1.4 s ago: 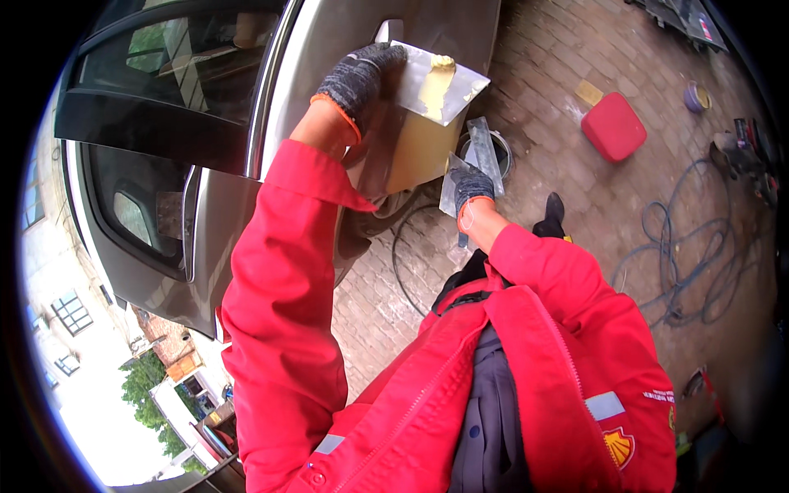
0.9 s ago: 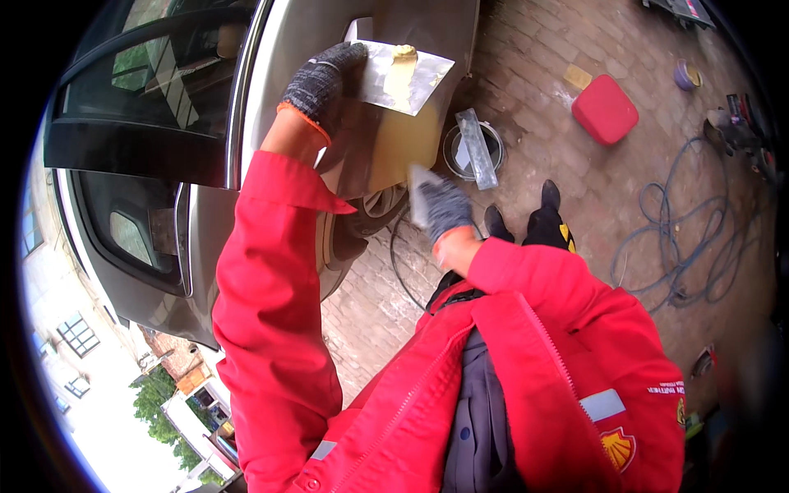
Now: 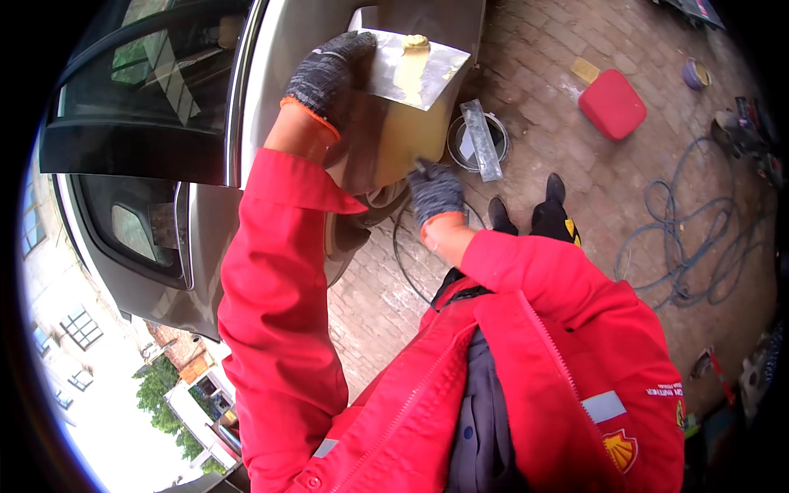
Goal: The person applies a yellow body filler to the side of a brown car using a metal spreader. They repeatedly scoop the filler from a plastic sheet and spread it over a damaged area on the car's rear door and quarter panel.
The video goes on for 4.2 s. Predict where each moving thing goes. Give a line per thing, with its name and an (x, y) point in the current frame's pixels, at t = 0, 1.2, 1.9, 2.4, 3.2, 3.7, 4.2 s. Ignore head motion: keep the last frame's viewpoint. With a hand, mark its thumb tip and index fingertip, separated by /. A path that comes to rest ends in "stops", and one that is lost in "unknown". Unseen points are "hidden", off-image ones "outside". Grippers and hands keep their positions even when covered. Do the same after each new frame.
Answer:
metal plate with yellow filler: (414, 69) (407, 75) (399, 70) (387, 83) (380, 81) (382, 80) (387, 71)
metal spreader: (419, 176) (441, 161) (463, 167) (417, 160) (444, 164) (437, 163) (454, 178)
left hand: (368, 33)/(378, 35) (359, 45)/(368, 46) (353, 44)/(362, 43) (343, 56)/(352, 54) (333, 53)/(344, 47) (338, 48)/(346, 45) (344, 42)/(353, 38)
right hand: (412, 171)/(413, 162) (438, 154)/(434, 149) (463, 150)/(457, 150) (411, 155)/(408, 145) (452, 152)/(442, 148) (431, 146)/(419, 141) (459, 170)/(456, 163)

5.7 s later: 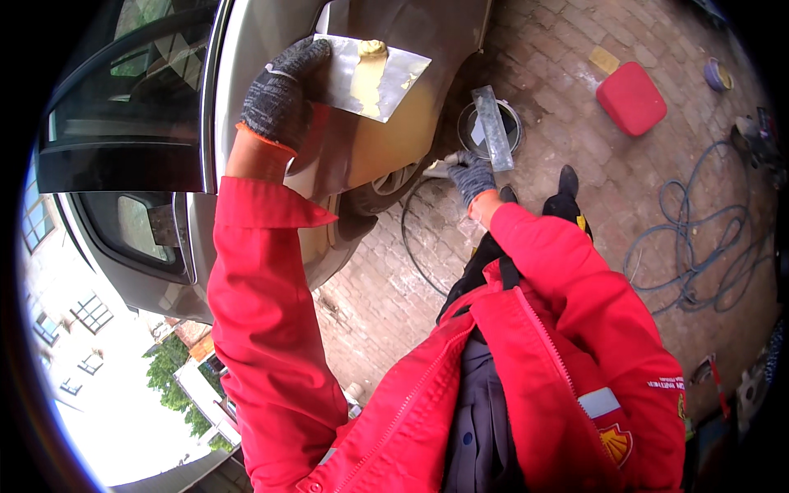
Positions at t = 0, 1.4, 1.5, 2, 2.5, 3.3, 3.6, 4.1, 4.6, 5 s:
metal plate with yellow filler: (371, 76) (374, 82) (376, 83) (518, 170) (492, 106) outside outside outside outside hidden
metal spreader: (440, 169) (471, 109) (463, 96) (553, 100) (530, 76) outside hidden outside outside hidden
brown car rear door: (249, 55) (266, 34) (278, 15) outside outside stops
left hand: (317, 50)/(327, 45) (322, 58)/(335, 55) (327, 55)/(338, 54) (457, 153)/(469, 148) (435, 100)/(451, 97) outside outside outside outside outside
right hand: (446, 168)/(444, 161) (476, 116)/(472, 110) (472, 104)/(467, 96) (571, 101)/(569, 82) (557, 102)/(531, 75) unknown

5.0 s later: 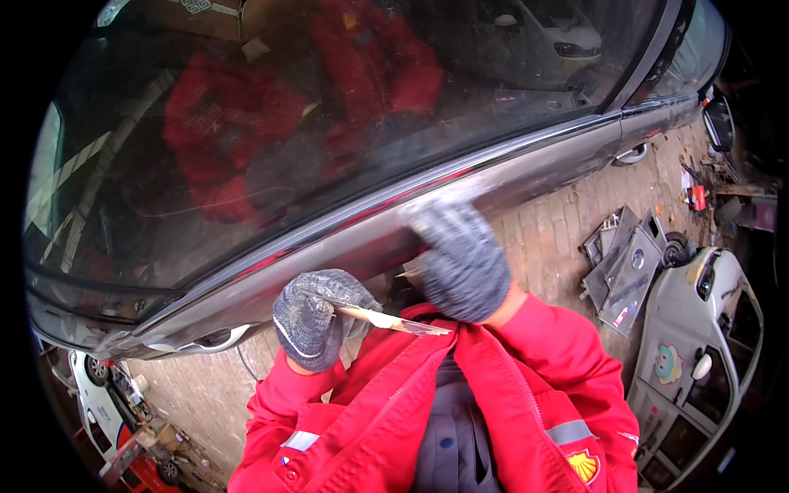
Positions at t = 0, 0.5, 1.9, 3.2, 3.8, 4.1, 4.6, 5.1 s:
metal plate with yellow filler: (392, 322) (410, 304) (413, 298) (408, 296) (408, 298) (408, 296) (400, 293) (387, 297)
metal spreader: (472, 222) (492, 191) (487, 190) (492, 216) (481, 187) (482, 200) (502, 208) (463, 206)
left hand: (320, 309)/(355, 299) (371, 293)/(371, 292) (363, 291)/(374, 290) (351, 285)/(371, 286) (363, 285)/(377, 286) (356, 288)/(370, 288) (340, 286)/(361, 280) (324, 289)/(349, 280)
right hand: (434, 263)/(421, 238) (477, 247)/(463, 224) (473, 242)/(454, 214) (476, 262)/(461, 241) (469, 235)/(449, 207) (467, 253)/(448, 228) (495, 252)/(478, 228) (450, 258)/(430, 230)

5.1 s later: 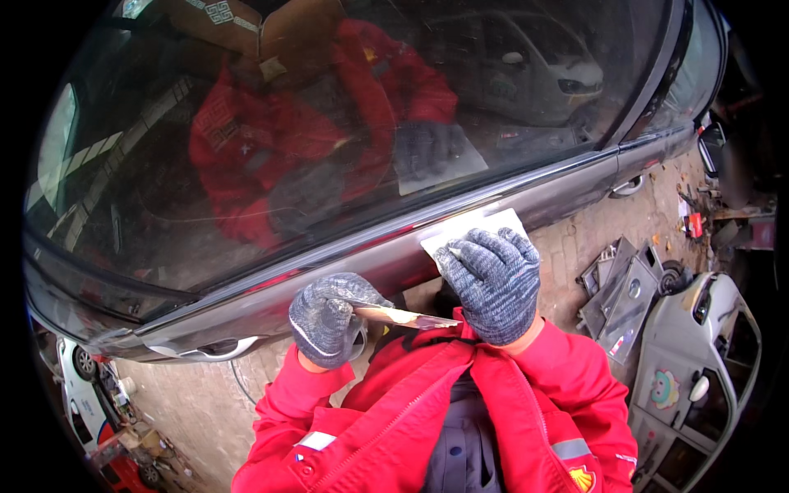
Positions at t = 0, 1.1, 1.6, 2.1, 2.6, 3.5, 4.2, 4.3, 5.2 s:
metal spreader: (473, 237) (489, 224) (487, 229) (490, 219) (492, 234) (472, 225) (493, 227) (488, 225) (484, 240)
left hand: (346, 306)/(367, 300) (349, 302)/(363, 296) (348, 298)/(371, 299) (350, 301)/(376, 302) (361, 300)/(379, 300) stops
right hand: (459, 283)/(443, 257) (479, 267)/(462, 242) (469, 278)/(453, 250) (479, 264)/(463, 238) (476, 282)/(461, 260) (460, 275)/(443, 245) (482, 272)/(465, 245) (478, 270)/(461, 244) (470, 289)/(454, 266)

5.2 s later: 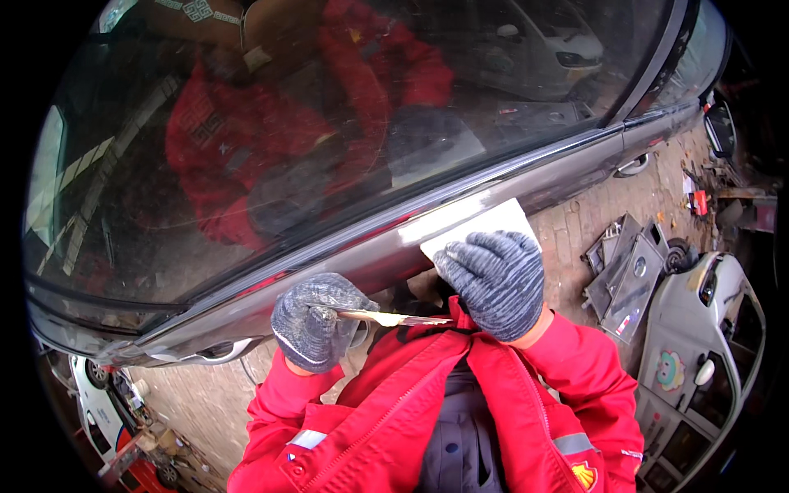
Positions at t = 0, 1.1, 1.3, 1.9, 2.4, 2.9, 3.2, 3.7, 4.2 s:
metal spreader: (476, 230) (481, 234) (496, 240) (485, 235) (474, 226) (485, 229) (496, 218) (507, 224) (471, 231)
left hand: (334, 310)/(361, 305) (322, 309)/(352, 299) (324, 308)/(351, 298) (317, 300)/(335, 289) (320, 305)/(333, 289) (322, 302)/(338, 289) (320, 304)/(337, 292) (319, 303)/(335, 292) (325, 307)/(341, 295)
right hand: (462, 284)/(444, 260) (466, 287)/(450, 263) (489, 279)/(475, 258) (466, 280)/(452, 263) (454, 275)/(438, 255) (467, 278)/(451, 258) (477, 262)/(463, 244) (486, 269)/(474, 252) (454, 282)/(437, 264)

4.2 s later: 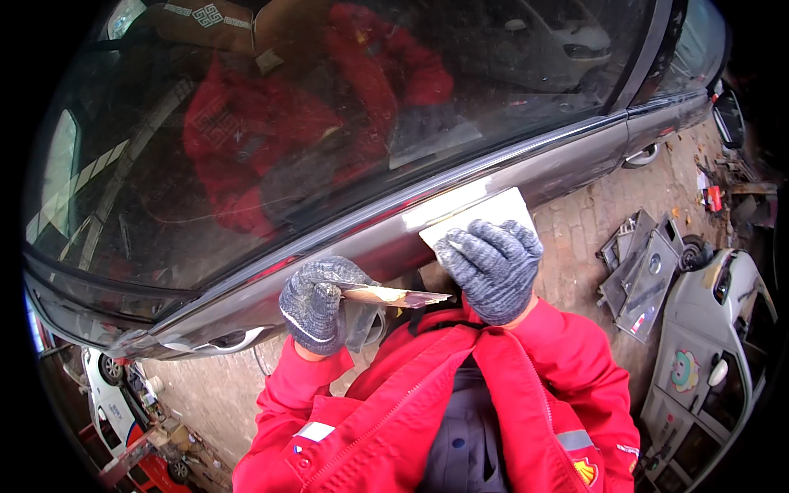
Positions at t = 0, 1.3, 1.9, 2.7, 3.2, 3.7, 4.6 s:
metal plate with yellow filler: (394, 296) (394, 295) (395, 299) (393, 296) (397, 295) (390, 291) (470, 314)
metal spreader: (477, 219) (475, 203) (474, 210) (480, 198) (479, 200) (498, 252) (528, 333)
left hand: (331, 291)/(348, 281) (330, 284)/(356, 277) (328, 287)/(358, 283) (330, 285)/(354, 279) (332, 287)/(355, 281) (329, 279)/(347, 272) (436, 321)/(445, 308)
right hand: (460, 270)/(444, 252) (460, 256)/(439, 225) (458, 262)/(439, 234) (468, 245)/(448, 220) (462, 252)/(445, 224) (489, 280)/(477, 263) (538, 336)/(535, 323)

